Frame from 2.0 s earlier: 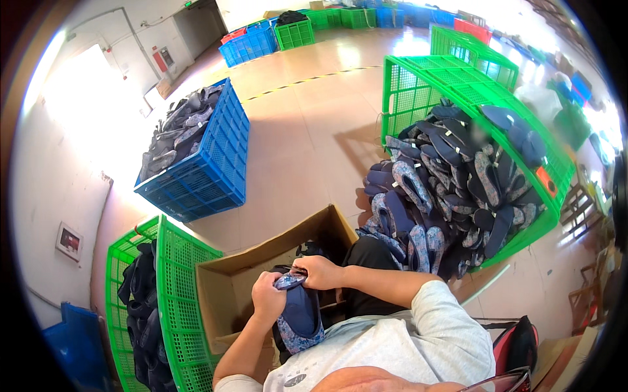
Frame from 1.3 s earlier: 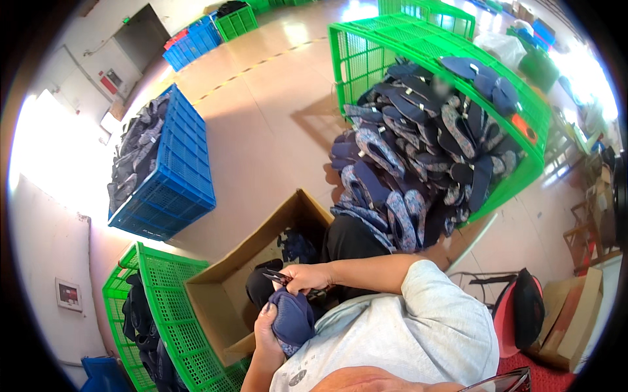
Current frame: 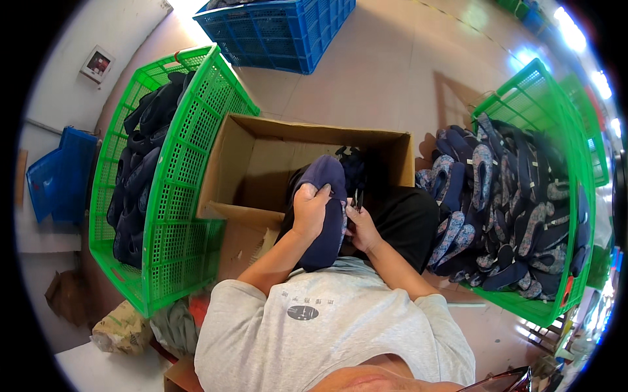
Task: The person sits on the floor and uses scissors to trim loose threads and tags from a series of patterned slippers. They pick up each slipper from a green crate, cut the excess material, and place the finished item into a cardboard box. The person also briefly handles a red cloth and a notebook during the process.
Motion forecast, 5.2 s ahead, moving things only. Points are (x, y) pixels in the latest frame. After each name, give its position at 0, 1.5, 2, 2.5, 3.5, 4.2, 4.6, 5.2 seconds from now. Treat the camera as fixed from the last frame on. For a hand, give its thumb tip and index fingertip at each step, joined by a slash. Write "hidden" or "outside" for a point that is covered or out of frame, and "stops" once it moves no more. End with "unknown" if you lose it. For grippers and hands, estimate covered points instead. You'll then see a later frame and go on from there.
navy slipper with floral lining: (322, 212) (324, 216) (325, 215) (326, 214) (310, 209) (305, 200) (311, 192) (309, 200)
small black thread snips: (357, 202) (360, 209) (361, 208) (369, 208) (359, 197) (361, 215) (373, 206) (367, 212)
right hand: (346, 205)/(343, 205) (342, 220)/(345, 210) (343, 217)/(346, 210) (350, 218)/(350, 208) (340, 205)/(342, 198) (346, 225)/(345, 211) (360, 211)/(354, 201) (354, 235)/(344, 206)

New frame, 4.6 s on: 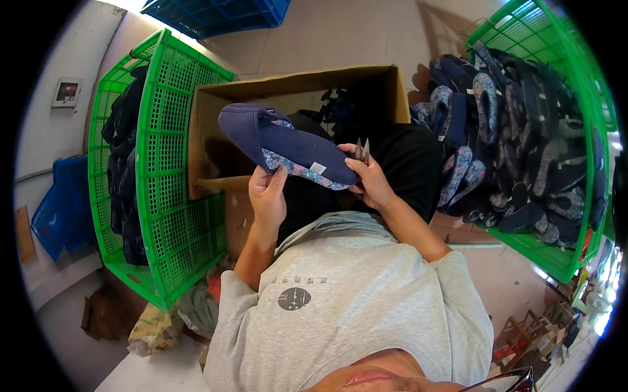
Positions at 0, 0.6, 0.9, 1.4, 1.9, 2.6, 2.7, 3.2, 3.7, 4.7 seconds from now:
navy slipper with floral lining: (286, 149) (283, 160) (289, 163) (259, 156) (263, 155) (271, 160) (271, 159) (268, 159) (269, 159) (313, 155)
small black thread snips: (362, 152) (355, 160) (354, 159) (353, 159) (354, 158) (370, 150) (370, 147) (346, 154) (345, 156) (363, 170)
left hand: (281, 168)/(280, 153) (272, 175)/(274, 167) (286, 184)/(281, 187) (332, 183)/(336, 175) (339, 164)/(339, 161) (329, 143)/(326, 141) (329, 142)/(326, 141) (333, 144)/(329, 141) (334, 144)/(330, 141) (347, 86)/(349, 80)
right hand: (347, 160)/(340, 149) (342, 189)/(327, 157) (335, 178)/(331, 161) (333, 178)/(329, 162) (334, 177)/(329, 161) (375, 148)/(366, 140) (369, 155)/(361, 140) (355, 166)/(350, 149) (354, 164)/(348, 151) (344, 183)/(344, 168)

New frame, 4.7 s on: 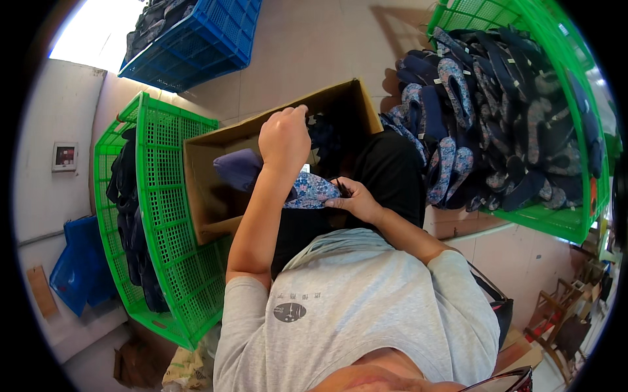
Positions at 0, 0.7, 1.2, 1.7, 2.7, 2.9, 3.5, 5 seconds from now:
navy slipper with floral lining: (292, 185) (284, 175) (279, 167) (351, 154) (288, 184) (284, 183) (283, 188) (277, 189)
small black thread snips: (342, 188) (344, 177) (348, 176) (401, 147) (308, 164) (290, 168) (278, 157) (301, 172)
left hand: (303, 116)/(304, 110) (255, 151)/(255, 146) (303, 181)/(297, 176) (349, 155)/(345, 151) (273, 183)/(265, 189) (271, 189)/(263, 190) (291, 216)/(280, 210) (257, 203)/(249, 194)
right hand: (326, 205)/(325, 191) (333, 182)/(329, 182) (336, 182)/(334, 178) (378, 154)/(384, 147) (281, 192)/(291, 185) (279, 185)/(285, 179) (267, 179)/(276, 173) (285, 182)/(288, 185)

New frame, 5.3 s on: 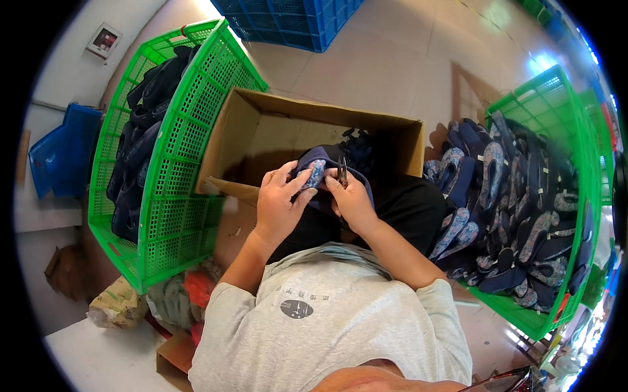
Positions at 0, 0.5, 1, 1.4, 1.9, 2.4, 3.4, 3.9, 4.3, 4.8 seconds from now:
navy slipper with floral lining: (322, 174) (331, 184) (330, 190) (318, 186) (311, 177) (315, 179) (317, 183) (322, 183) (327, 178) (219, 130)
small black thread snips: (342, 172) (371, 174) (354, 182) (341, 187) (332, 182) (349, 193) (369, 186) (367, 184) (374, 183) (371, 204)
left hand: (309, 192)/(310, 170) (310, 191)/(307, 169) (319, 188)/(320, 169) (310, 153)/(308, 153) (298, 146)/(295, 146) (300, 172)/(303, 157) (287, 137)/(277, 130) (286, 135)/(282, 137) (290, 152)/(289, 141) (206, 163)/(184, 154)
right hand: (328, 178)/(323, 179) (346, 182)/(351, 165) (340, 195)/(345, 188) (333, 199)/(337, 193) (327, 193)/(329, 187) (333, 202)/(340, 197) (358, 189)/(354, 184) (352, 180)/(351, 185) (362, 181)/(355, 188) (371, 193)/(369, 193)

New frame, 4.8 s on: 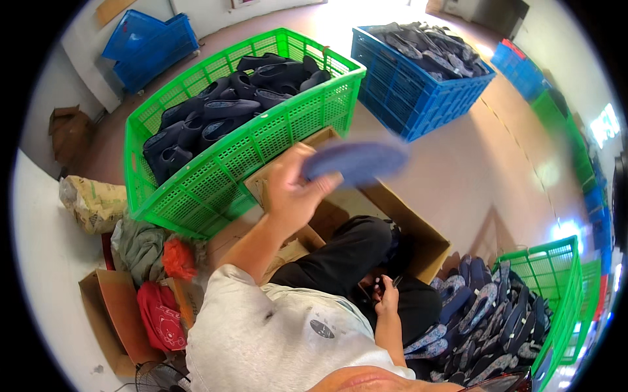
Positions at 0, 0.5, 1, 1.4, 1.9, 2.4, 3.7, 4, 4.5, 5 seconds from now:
navy slipper with floral lining: (353, 163) (213, 127) stops
small black thread snips: (381, 285) hidden hidden hidden hidden hidden (398, 366) hidden hidden hidden
left hand: (333, 178)/(323, 158) (405, 344)/(448, 346) outside outside outside outside (390, 252)/(397, 247) (393, 249)/(397, 245) (387, 238)/(390, 235) (384, 239)/(386, 236)
right hand: (386, 276)/(384, 276) (382, 276)/(382, 276) (380, 275)/(377, 275) (378, 275)/(375, 275) (378, 276)/(375, 277) (379, 278)/(378, 277) (400, 363)/(402, 361) (352, 360)/(354, 359) (332, 351)/(330, 352) (361, 363)/(357, 365)

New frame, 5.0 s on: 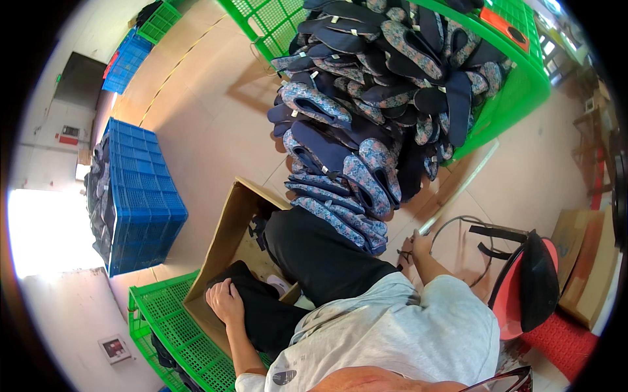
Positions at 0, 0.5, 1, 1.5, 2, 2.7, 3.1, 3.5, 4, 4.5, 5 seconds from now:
navy slipper with floral lining: (209, 389) (209, 389) (209, 389) (209, 389) (209, 389) (209, 389) (209, 389) (209, 389) (209, 389) (214, 391) (201, 374)
small black thread snips: hidden (424, 196) (384, 195) (296, 265) (291, 271) (249, 313) (265, 345) (240, 281) (257, 241) stops
long white plastic pipe: (459, 188) (470, 173) (489, 117) (244, 124) (210, 147) (137, 247) (176, 376) outside outside outside outside
left hand: (231, 285)/(228, 281) (236, 297)/(232, 293) (241, 316)/(236, 312) (222, 347)/(211, 346) (214, 382)/(211, 386) (212, 385)/(214, 389) (188, 365)/(186, 353) outside outside outside outside
right hand: (416, 229)/(420, 231) (433, 189)/(428, 186) (385, 191)/(389, 172) (283, 262)/(277, 241) (280, 270)/(272, 257) (255, 324)/(245, 313) (273, 354)/(266, 352) (236, 281)/(234, 278) (255, 247)/(253, 245) stops

